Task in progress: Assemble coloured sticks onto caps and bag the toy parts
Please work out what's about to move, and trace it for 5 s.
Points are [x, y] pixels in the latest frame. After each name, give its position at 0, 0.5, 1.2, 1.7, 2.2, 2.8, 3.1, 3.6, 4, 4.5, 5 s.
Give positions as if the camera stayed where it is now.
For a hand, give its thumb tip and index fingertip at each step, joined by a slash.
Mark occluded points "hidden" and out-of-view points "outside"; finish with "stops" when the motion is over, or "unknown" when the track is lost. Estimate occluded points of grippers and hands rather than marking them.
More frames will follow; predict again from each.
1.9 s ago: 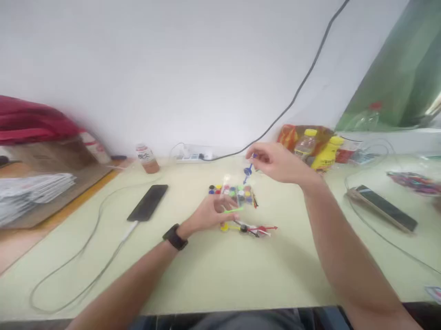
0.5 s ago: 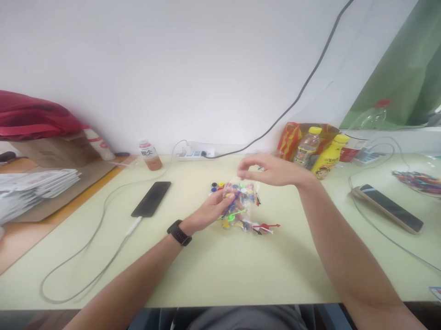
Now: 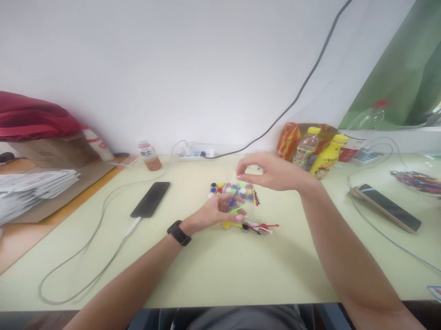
clear plastic zip bag: [236, 197] [203, 179] [212, 188] [229, 197] [232, 201] [232, 200] [232, 200] [233, 201] [228, 196] [233, 198] [231, 199]
blue cap with stick attached: [233, 202] [208, 187] [208, 188] [223, 200] [227, 204] hidden hidden hidden hidden hidden hidden
green cap with stick attached: [235, 211] [227, 199] [219, 186] [233, 204] [235, 210] hidden hidden hidden hidden hidden hidden
yellow cap with stick attached: [227, 225] [227, 225] [224, 227] [237, 157] [243, 149] [249, 159] [250, 176] [238, 203] [229, 198] [234, 201] [232, 204]
black cap with stick attached: [245, 225] [245, 225] [246, 222] [248, 181] [239, 166] [238, 207] [239, 209] [240, 210] hidden hidden hidden
white cap with stick attached: [255, 226] [255, 226] [255, 226] [255, 226] [255, 226] [255, 226] [255, 226] [255, 226] [255, 226] [260, 225] [239, 171]
red cap with stick attached: [263, 226] [263, 226] [263, 226] [263, 226] [263, 226] [263, 226] [263, 226] [263, 226] [263, 226] [270, 226] [244, 178]
left hand: [243, 220]/[246, 205] [226, 189]/[223, 182] [225, 192]/[220, 183] [239, 211]/[239, 199] [244, 217]/[242, 204] [244, 216]/[242, 203] [245, 217]/[244, 209] [245, 216]/[245, 204] [242, 209]/[240, 199] [246, 213]/[244, 203] [243, 214]/[241, 202]
right hand: [244, 180]/[242, 183] [246, 191]/[249, 192] [237, 227]/[235, 225] [242, 174]/[235, 161] [238, 161]/[242, 161] [256, 161]/[254, 169] [256, 172]/[256, 174] [257, 178]/[260, 181] [268, 211]/[262, 204] [267, 219]/[262, 216] [258, 167]/[255, 165]

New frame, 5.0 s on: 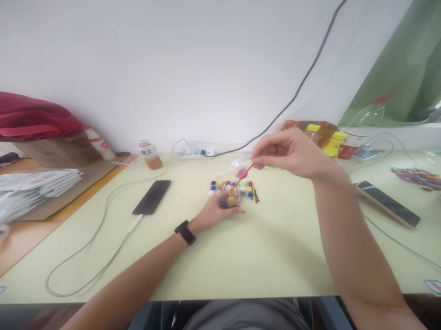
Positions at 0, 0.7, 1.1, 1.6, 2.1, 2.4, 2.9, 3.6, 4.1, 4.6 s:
clear plastic zip bag: [230, 196] [231, 198] [231, 198] [230, 197] [231, 198] [235, 202] [236, 206] [236, 207] [234, 202] [236, 211]
white cap with stick attached: [236, 165] [237, 180] [235, 189] [231, 189] [230, 190] [230, 194] hidden hidden hidden [246, 217]
red cap with stick attached: [242, 173] [247, 183] [241, 191] [238, 193] [236, 194] [236, 204] hidden hidden hidden hidden
left hand: [242, 210]/[241, 199] [243, 211]/[241, 199] [243, 209]/[238, 202] [244, 211]/[240, 202] [244, 210]/[238, 209] [246, 215]/[245, 200] [250, 220]/[246, 209] [250, 217]/[248, 209] [247, 208]/[245, 211] [248, 209]/[251, 199]
right hand: [256, 163]/[253, 161] [257, 178]/[252, 183] [251, 187]/[263, 199] [249, 187]/[260, 190] [248, 184]/[244, 187] [249, 168]/[249, 175] [254, 181]/[250, 185] [235, 194]/[233, 199] [246, 186]/[252, 193] [246, 191]/[244, 165]

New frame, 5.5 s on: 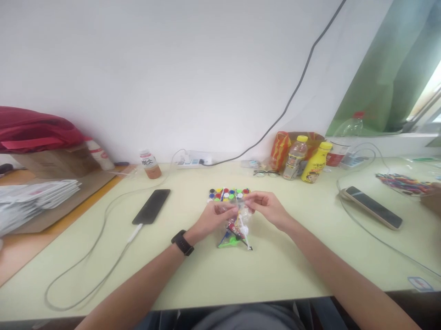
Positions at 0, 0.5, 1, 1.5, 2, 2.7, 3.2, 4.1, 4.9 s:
clear plastic zip bag: [236, 229] [240, 227] [238, 226] [239, 223] [236, 229] [237, 231] [238, 230] [239, 219] [238, 218]
green cap with stick attached: [233, 241] [239, 239] [236, 239] [237, 235] [234, 242] [233, 243] [235, 242] [237, 231] [236, 228]
white cap with stick attached: [245, 231] [249, 228] [247, 228] [247, 224] [245, 231] [246, 233] [248, 232] [247, 220] [245, 218]
red cap with stick attached: [232, 226] [236, 224] [235, 225] [235, 222] [231, 227] [233, 227] [234, 228] [234, 218] [234, 216]
left hand: [238, 211]/[241, 213] [231, 205]/[231, 198] [228, 203]/[230, 199] [225, 200]/[228, 202] [233, 204]/[233, 204] [231, 206]/[231, 205] [232, 209]/[233, 207] [230, 205]/[231, 199] [227, 203]/[229, 202]

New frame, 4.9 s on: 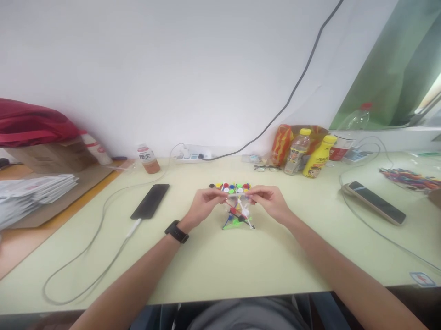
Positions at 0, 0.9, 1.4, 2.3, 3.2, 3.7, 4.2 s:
clear plastic zip bag: [238, 213] [238, 211] [237, 214] [243, 223] [298, 182] [301, 183] [305, 185]
green cap with stick attached: [236, 223] [236, 220] [235, 223] [240, 231] hidden hidden hidden
white cap with stick attached: [245, 213] [246, 211] [246, 214] [253, 222] hidden hidden hidden
red cap with stick attached: [234, 211] [234, 209] [236, 213] [239, 220] hidden hidden hidden
left hand: [226, 197]/[228, 196] [227, 199]/[230, 198] [236, 204]/[237, 205] [237, 207]/[239, 207] [231, 214]/[235, 224] [223, 224]/[229, 232] [240, 218]/[241, 216]
right hand: [249, 195]/[246, 196] [247, 199]/[243, 195] [245, 201]/[240, 196] [247, 206]/[246, 211] [293, 179]/[293, 183] [288, 187]/[291, 190] [246, 202]/[239, 189]

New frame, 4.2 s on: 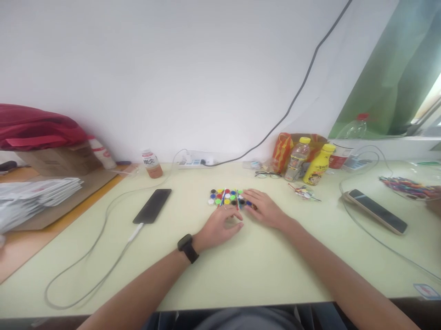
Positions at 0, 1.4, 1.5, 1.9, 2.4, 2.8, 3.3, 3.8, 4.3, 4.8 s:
pile of coloured caps and sticks: [225, 197] [225, 197] [225, 197] [225, 197] [225, 197] [225, 197] [225, 197] [225, 197] [230, 201] [233, 193]
green round cap: hidden hidden hidden hidden [242, 229] [236, 231] [233, 230] stops
black round cap: hidden hidden hidden hidden hidden [248, 233] [239, 232] [234, 238] stops
white plastic stick: hidden hidden hidden hidden hidden [243, 216] [251, 222] [249, 218] hidden hidden
left hand: [241, 225]/[242, 223] [241, 226]/[243, 227] [241, 226]/[243, 227] [240, 226]/[243, 226] [239, 214]/[243, 212] [240, 217]/[242, 212] [248, 239]/[246, 233] [240, 221]/[242, 217] [232, 206]/[234, 192] [236, 195]/[237, 187]
right hand: [247, 209]/[240, 196] [247, 201]/[240, 192] [248, 200]/[240, 194] [255, 202]/[247, 197] [250, 239]/[239, 230] [245, 218]/[240, 218] [258, 227]/[252, 226] [261, 220]/[255, 221] [253, 212]/[246, 202] [237, 198]/[237, 188]

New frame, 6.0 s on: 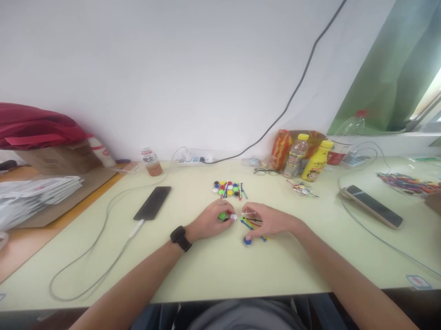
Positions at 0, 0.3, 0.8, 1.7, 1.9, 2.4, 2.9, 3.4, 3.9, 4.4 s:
green round cap: [223, 216] hidden hidden hidden hidden hidden [208, 210] stops
yellow round cap: [256, 232] [259, 229] [263, 219] hidden hidden hidden hidden hidden hidden hidden
blue round cap: [248, 241] [252, 221] [252, 218] hidden hidden hidden hidden hidden hidden hidden
white plastic stick: [248, 214] [256, 208] [260, 205] [248, 201] [244, 199] [242, 204] [235, 209] [233, 213] [239, 216] [242, 216]
black plastic stick: [254, 220] [256, 217] [258, 214] [265, 206] stops
red plastic stick: [255, 224] hidden hidden hidden [273, 207] stops
yellow plastic stick: [251, 225] [265, 223] [260, 215] hidden hidden [272, 216] hidden hidden hidden hidden
blue plastic stick: [253, 231] [260, 225] [258, 214] hidden hidden [271, 219] hidden hidden hidden hidden
right hand: [251, 241]/[244, 218] [252, 220]/[253, 214] [261, 225]/[256, 210] [247, 203]/[240, 205] [244, 202]/[235, 200] [241, 205]/[236, 203] [242, 212]/[238, 206] [240, 215]/[241, 216] [243, 219]/[242, 221] [242, 218]/[244, 221]

